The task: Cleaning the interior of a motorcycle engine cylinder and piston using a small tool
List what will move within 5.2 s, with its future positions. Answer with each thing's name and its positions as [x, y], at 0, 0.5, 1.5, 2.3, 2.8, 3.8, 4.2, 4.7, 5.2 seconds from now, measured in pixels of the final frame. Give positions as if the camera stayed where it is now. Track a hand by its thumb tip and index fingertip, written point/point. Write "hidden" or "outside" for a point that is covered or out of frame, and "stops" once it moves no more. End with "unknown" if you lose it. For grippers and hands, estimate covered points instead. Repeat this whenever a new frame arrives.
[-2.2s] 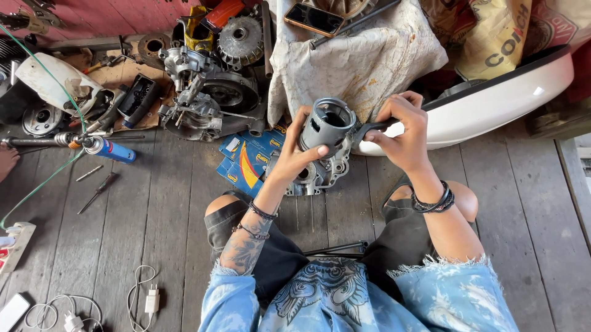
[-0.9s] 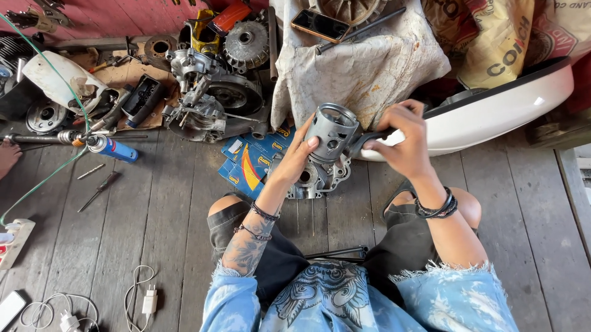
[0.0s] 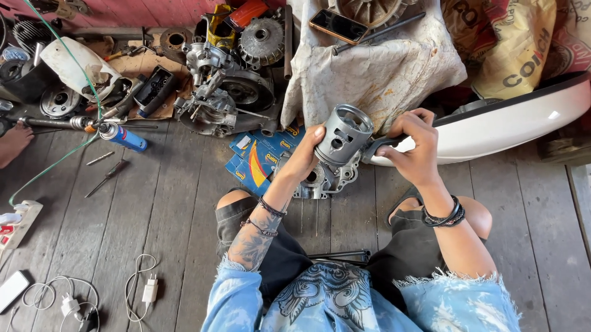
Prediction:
grey metal piston: [344, 136] [339, 130] [339, 124] [336, 131] [333, 129] [337, 131] [337, 130] [337, 127] [341, 133]
black-handled wire brush: [390, 140] [378, 148] [382, 141] [384, 136] [379, 143] [383, 140] [376, 146] [379, 140] [389, 137]
left hand: [327, 134]/[339, 130] [322, 127]/[338, 123] [346, 144]/[336, 110] [351, 150]/[342, 120] [326, 124]/[319, 105] [336, 131]/[334, 106] [340, 131]/[336, 104] [343, 123]/[324, 99] [342, 133]/[339, 115]
right hand: [375, 155]/[393, 141] [355, 165]/[376, 147] [360, 154]/[381, 138] [363, 144]/[390, 136] [353, 156]/[376, 143] [361, 155]/[381, 141] [353, 160]/[372, 146] [355, 153]/[380, 137] [369, 149]/[393, 142]

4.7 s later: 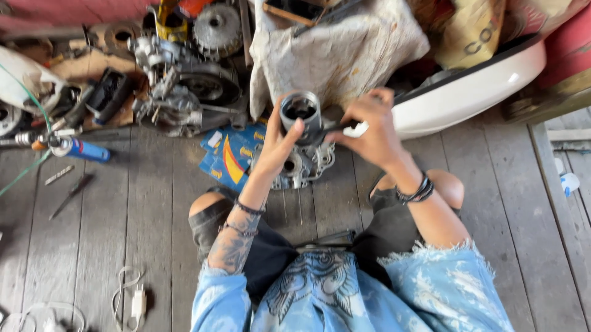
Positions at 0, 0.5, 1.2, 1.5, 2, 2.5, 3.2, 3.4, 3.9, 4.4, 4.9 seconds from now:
grey metal piston: [301, 117] [305, 124] [302, 124] [309, 150] [313, 184] [314, 176] [308, 172] stops
black-handled wire brush: [345, 125] [354, 123] [348, 131] [350, 149] [359, 182] [367, 177] [361, 170] [364, 166] [366, 162] [364, 165] [362, 168]
left hand: [305, 113]/[284, 88] [305, 125]/[301, 105] [294, 119]/[302, 106] [297, 140]/[294, 131] [307, 161]/[319, 177] [316, 170]/[318, 167] [310, 167]/[316, 161] [310, 170]/[317, 161] [309, 169]/[317, 162] [308, 166]/[314, 160] [308, 163]/[313, 160]
right hand: [322, 142]/[346, 123] [335, 137]/[359, 126] [328, 148]/[349, 132] [329, 156]/[345, 149] [334, 189]/[349, 180] [348, 191]/[366, 180] [343, 187]/[356, 173] [345, 179]/[358, 169] [344, 173]/[361, 163] [342, 174]/[359, 166] [339, 176]/[354, 170]

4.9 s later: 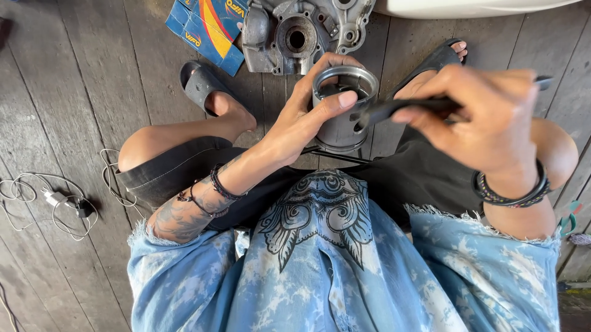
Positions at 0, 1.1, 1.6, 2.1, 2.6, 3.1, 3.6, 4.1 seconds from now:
black-handled wire brush: [439, 103] [443, 109] [421, 125] [422, 133] [427, 123] [434, 116] [428, 115] [427, 117]
left hand: [353, 94]/[359, 78] [339, 82]/[363, 85] [346, 82]/[357, 89] [355, 85]/[358, 95] [349, 83]/[360, 97] [355, 89]/[361, 92] [346, 78]/[366, 73] [366, 101]/[362, 79]
right hand: [393, 110]/[421, 100] [400, 127]/[434, 102] [376, 144]/[414, 119] [372, 153]/[411, 126] [379, 139]/[415, 119] [385, 133]/[426, 113] [381, 127]/[424, 107] [380, 128]/[414, 114]

